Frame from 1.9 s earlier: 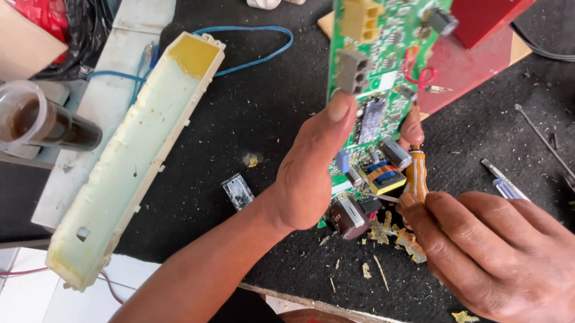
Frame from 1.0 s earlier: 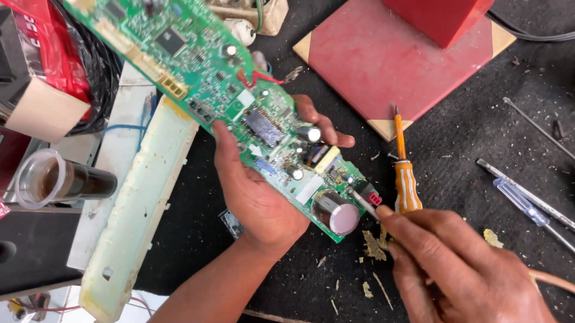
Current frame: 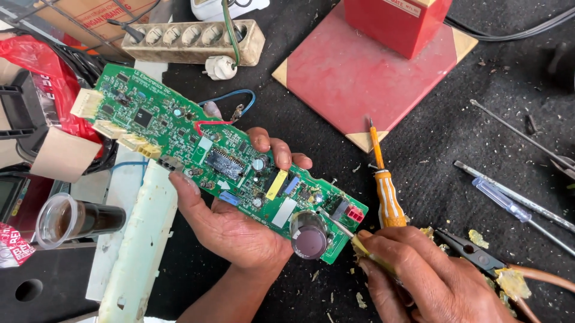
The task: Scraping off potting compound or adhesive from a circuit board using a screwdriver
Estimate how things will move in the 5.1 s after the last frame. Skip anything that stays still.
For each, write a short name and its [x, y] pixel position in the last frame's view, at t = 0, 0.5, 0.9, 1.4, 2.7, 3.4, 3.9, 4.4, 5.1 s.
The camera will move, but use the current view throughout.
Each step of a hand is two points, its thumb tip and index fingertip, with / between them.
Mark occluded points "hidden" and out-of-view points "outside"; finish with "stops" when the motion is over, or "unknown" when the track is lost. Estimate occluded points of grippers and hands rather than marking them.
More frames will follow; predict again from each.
green circuit board: [211, 154] [199, 169] [212, 169] [216, 181] [281, 159] [270, 173] [220, 180] stops
small yellow-handled screwdriver: [359, 244] [355, 237] [363, 236] [361, 234] [361, 232] [356, 231] [352, 224] [366, 226] [357, 227]
left hand: [178, 173]/[219, 119] [174, 209]/[223, 135] [212, 200]/[228, 116] [224, 221]/[273, 165] [307, 213]/[317, 211] [305, 227]/[298, 228] [206, 210]/[281, 169] [215, 210]/[283, 171] [202, 200]/[279, 173]
right hand: [368, 262]/[358, 234] [365, 266]/[356, 233] [376, 253]/[359, 226] [375, 251]/[360, 229] [372, 249]/[362, 226] [366, 245]/[356, 225] [370, 244]/[354, 222] [382, 239]/[366, 218] [374, 245]/[358, 222]

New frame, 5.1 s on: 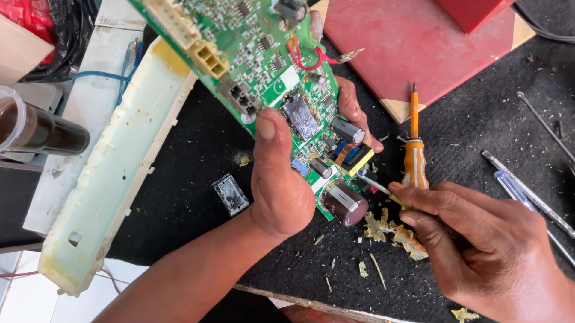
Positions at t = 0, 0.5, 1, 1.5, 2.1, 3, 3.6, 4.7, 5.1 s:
green circuit board: [287, 100] [287, 107] [292, 106] [298, 101] [292, 92] [299, 92] [295, 97] [296, 104] [296, 100]
small yellow-handled screwdriver: [394, 196] [397, 196] [393, 191] [387, 186] [394, 183] [387, 194] [384, 192] [385, 187] [387, 186]
left hand: [269, 117]/[349, 113] [288, 146]/[328, 128] [285, 130]/[353, 113] [287, 125]/[331, 106] [277, 99]/[346, 111] [288, 126]/[293, 96] [286, 114]/[350, 110] [289, 127]/[354, 126] [288, 127]/[329, 116]
right hand: [410, 218]/[396, 191] [412, 212]/[403, 190] [413, 209]/[395, 187] [432, 206]/[396, 190] [426, 191]/[403, 180] [432, 207]/[396, 193] [435, 211]/[394, 194] [431, 215]/[392, 188] [408, 205]/[392, 186]

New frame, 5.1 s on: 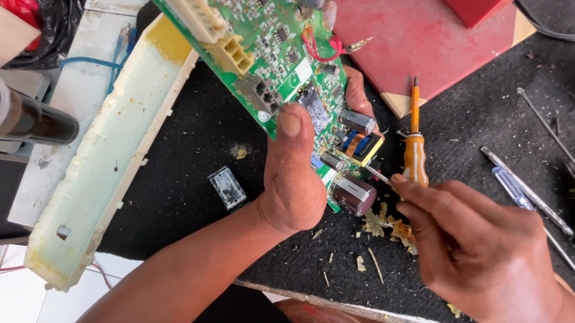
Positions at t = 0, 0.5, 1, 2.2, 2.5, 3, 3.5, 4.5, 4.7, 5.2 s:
small yellow-handled screwdriver: [390, 182] [389, 184] [395, 189] [388, 209] [398, 196] [400, 189] [399, 190] [397, 188] [397, 188] [395, 194]
left hand: [294, 120]/[334, 109] [293, 111]/[356, 119] [297, 116]/[360, 119] [293, 118]/[331, 106] [292, 110]/[359, 108] [301, 120]/[364, 112] [301, 120]/[361, 116] [292, 115]/[358, 113] [291, 112]/[358, 112] [292, 108]/[359, 108]
right hand: [410, 202]/[395, 183] [411, 203]/[398, 186] [408, 203]/[397, 187] [409, 215]/[389, 199] [425, 206]/[401, 189] [423, 200]/[401, 183] [413, 200]/[395, 183] [415, 198]/[397, 181] [415, 198]/[397, 182] [420, 207]/[396, 188]

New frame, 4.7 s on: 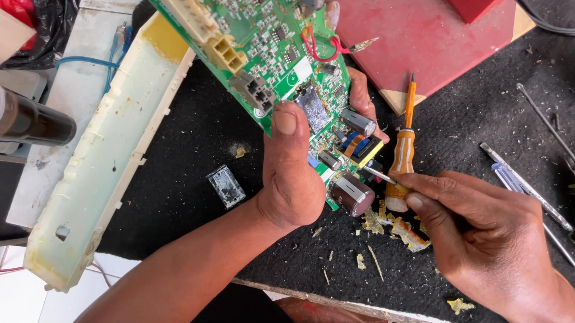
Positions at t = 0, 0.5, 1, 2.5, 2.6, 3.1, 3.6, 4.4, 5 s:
small yellow-handled screwdriver: [398, 185] [396, 191] [400, 186] [399, 188] [399, 183] [387, 178] [391, 179] [381, 189] [385, 180]
right hand: [416, 195]/[398, 179] [421, 204]/[398, 185] [420, 194]/[398, 177] [420, 199]/[403, 187] [421, 193]/[403, 179] [410, 194]/[395, 179] [412, 191]/[396, 177] [401, 201]/[389, 189] [409, 198]/[394, 184]

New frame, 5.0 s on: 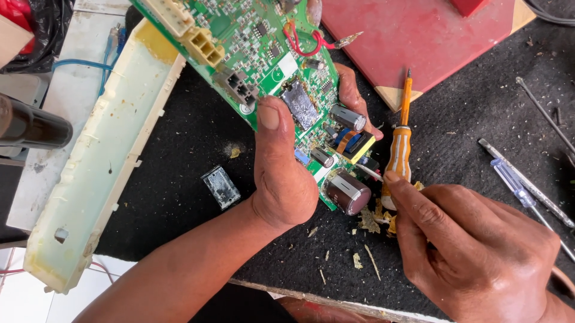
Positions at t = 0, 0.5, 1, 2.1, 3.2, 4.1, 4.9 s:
green circuit board: [287, 88] [287, 88] [287, 86] [293, 85] [291, 84] [286, 106] [320, 73]
small yellow-handled screwdriver: [381, 179] [379, 179] [379, 187] [380, 180] [384, 179] [382, 187] [398, 187]
left hand: [272, 106]/[348, 104] [273, 107]/[346, 103] [272, 107]/[316, 91] [277, 101]/[350, 82] [275, 102]/[349, 99] [282, 136]/[300, 42] [294, 74]/[349, 83]
right hand: [405, 196]/[389, 183] [400, 198]/[386, 183] [402, 201]/[387, 190] [402, 200]/[388, 183] [406, 195]/[392, 170] [396, 215]/[389, 178] [425, 193]/[398, 178]

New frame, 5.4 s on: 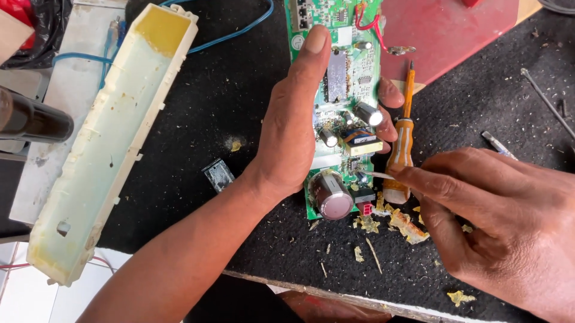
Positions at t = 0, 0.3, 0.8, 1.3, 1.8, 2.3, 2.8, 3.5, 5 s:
green circuit board: [341, 67] [340, 67] [337, 69] [340, 73] [349, 72] [358, 74] [361, 77] [362, 89] [359, 81]
small yellow-handled screwdriver: [393, 177] [387, 175] [377, 173] [367, 175] [369, 176] [374, 180] [376, 183] [382, 190] [384, 193]
left hand: [320, 36]/[389, 84] [312, 70]/[321, 28] [313, 80]/[320, 33] [318, 64]/[364, 86] [321, 83]/[334, 37] [329, 81]/[343, 37] [335, 69]/[357, 37] [348, 78]/[406, 129] [340, 55]/[398, 123]
right hand: [423, 179]/[396, 173] [424, 178]/[393, 175] [419, 177]/[382, 172] [434, 185]/[373, 174] [433, 183]/[377, 175] [436, 179]/[384, 181] [429, 181]/[385, 186] [431, 182]/[388, 191] [415, 208]/[392, 183]

